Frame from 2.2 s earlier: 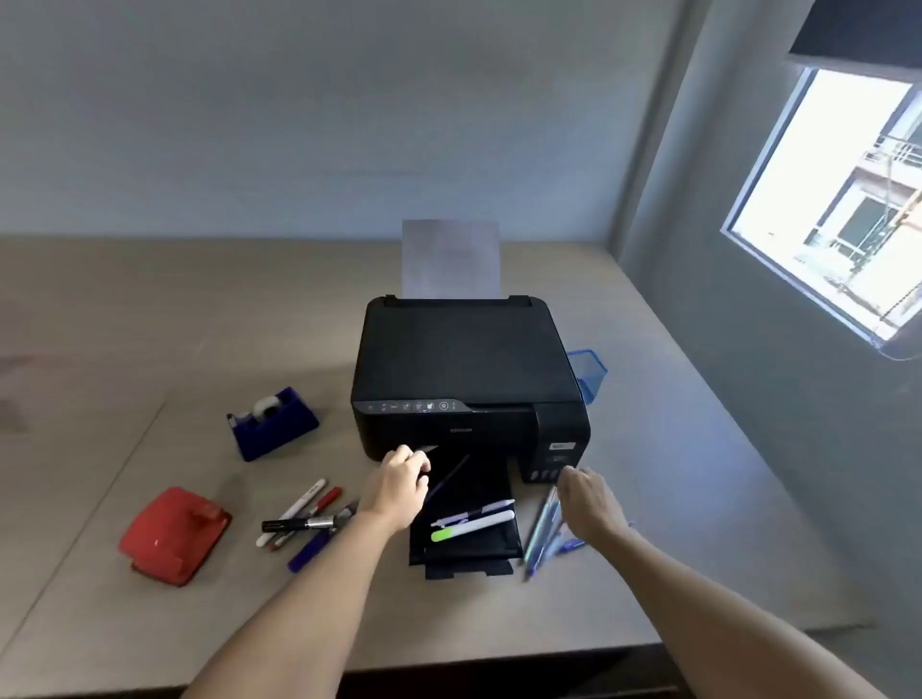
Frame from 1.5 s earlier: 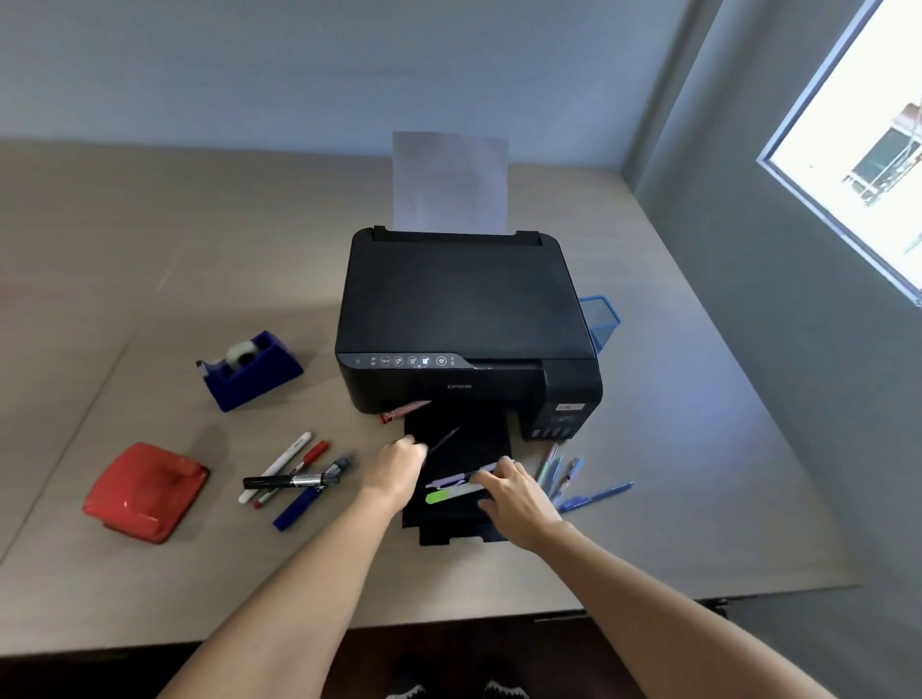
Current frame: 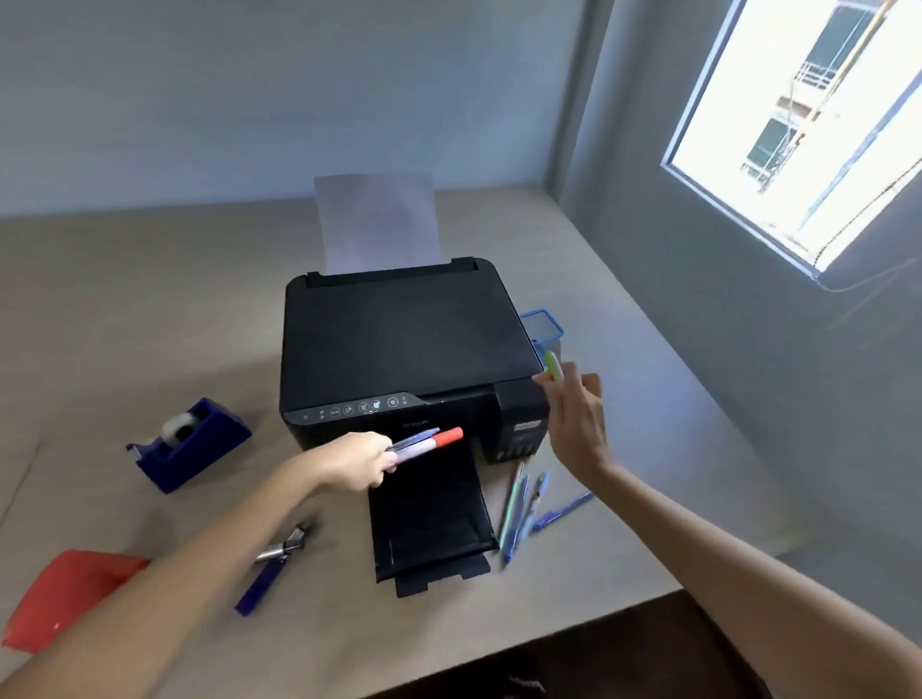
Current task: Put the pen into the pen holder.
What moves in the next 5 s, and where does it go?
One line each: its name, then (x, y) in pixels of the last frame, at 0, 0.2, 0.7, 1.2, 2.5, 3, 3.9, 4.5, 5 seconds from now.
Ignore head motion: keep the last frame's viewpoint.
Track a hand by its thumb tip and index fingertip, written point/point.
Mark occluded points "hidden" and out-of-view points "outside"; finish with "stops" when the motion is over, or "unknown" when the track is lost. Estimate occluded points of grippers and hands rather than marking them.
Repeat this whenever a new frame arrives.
red-capped pen and blue pen bunch: (418, 445) (491, 357) (544, 308) hidden (532, 326) (532, 326) (532, 326) (532, 326) hidden
green-capped highlighter and lilac pen bunch: (555, 375) (617, 316) (586, 302) (565, 316) (558, 328) (558, 328) (558, 328) (558, 328) hidden
mint green pen and dark blue pen bunch: (513, 512) (513, 512) (513, 512) (513, 512) (516, 498) (566, 467) (540, 292) hidden hidden
light blue and dark blue pen bunch: (547, 512) (547, 512) (547, 512) (547, 512) (557, 487) (631, 423) (568, 308) (554, 314) (554, 314)
left hand: (391, 455)/(386, 475) (471, 368)/(463, 391) (541, 305)/(525, 301) (537, 322)/(529, 311) (517, 480)/(507, 475) (573, 460)/(571, 460) (537, 305)/(546, 298) (523, 258)/(522, 258) (271, 311)/(275, 305)
right hand: (551, 380)/(547, 382) (596, 325)/(592, 327) (571, 305)/(570, 303) (561, 319)/(560, 317) (558, 483)/(566, 488) (632, 414)/(632, 420) (560, 303)/(559, 310) (569, 247)/(555, 266) (353, 265)/(355, 287)

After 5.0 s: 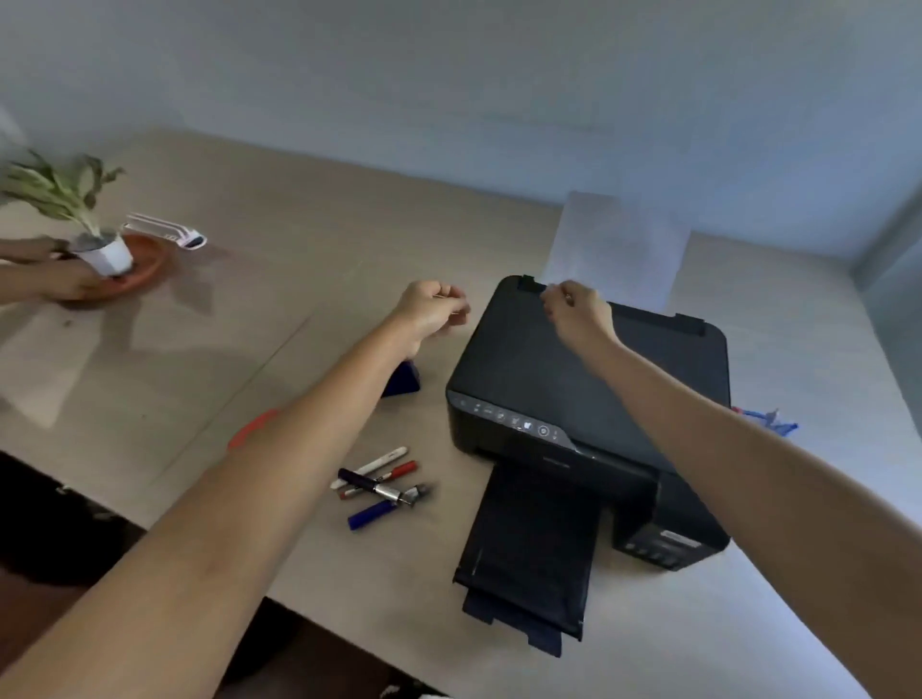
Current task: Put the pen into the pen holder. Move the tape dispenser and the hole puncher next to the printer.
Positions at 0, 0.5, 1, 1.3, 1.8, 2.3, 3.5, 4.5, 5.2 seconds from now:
white and red marker pair: (375, 473) (375, 473) (375, 473) (373, 467) (380, 457) (565, 333) (756, 415) (772, 451) (772, 451)
black and blue marker pair: (382, 497) (382, 497) (375, 500) (374, 517) (420, 453) (765, 350) (802, 435) (781, 443) (781, 443)
left hand: (463, 304)/(467, 301) (328, 449)/(337, 449) (359, 461)/(359, 459) (359, 451)/(360, 448) (377, 462)/(374, 459) (579, 325)/(595, 320) (781, 418)/(782, 410) (763, 357)/(735, 376) (384, 307)/(394, 315)
right hand: (551, 289)/(544, 309) (364, 457)/(368, 454) (402, 491)/(389, 478) (392, 509)/(386, 504) (420, 464)/(425, 456) (742, 346)/(739, 345) (780, 427)/(787, 422) (861, 397)/(831, 403) (468, 271)/(461, 296)

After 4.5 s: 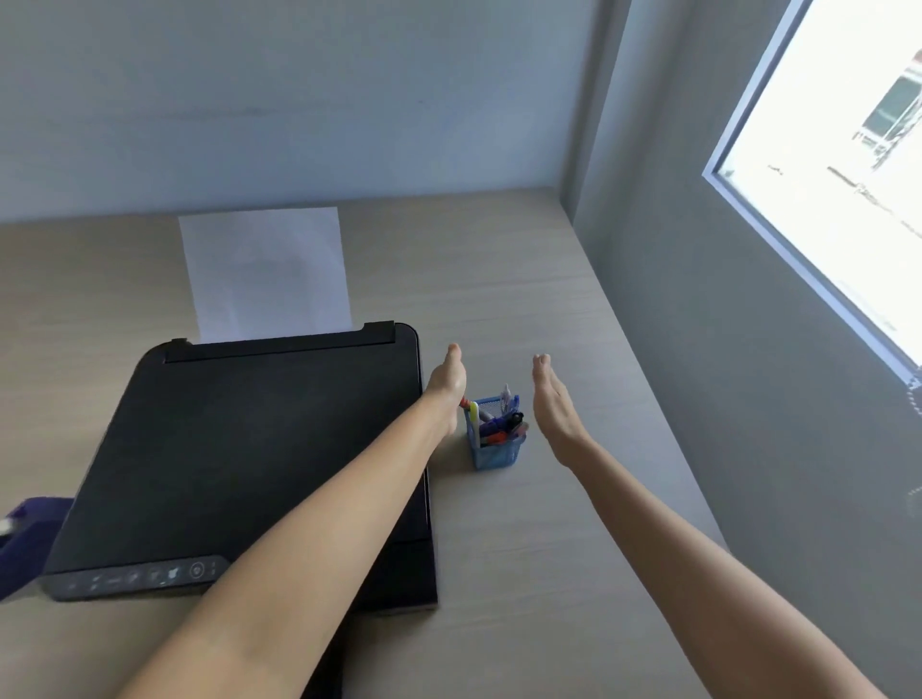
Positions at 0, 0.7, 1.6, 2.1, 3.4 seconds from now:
red hole puncher: outside outside outside outside (494, 506)
blue tape dispenser: (29, 540) (29, 540) (3, 571) outside (554, 454)
left hand: (454, 343)/(451, 363) outside outside outside (484, 501)/(487, 502)
right hand: (540, 356)/(533, 359) outside/(13, 436) outside outside (551, 470)/(579, 463)

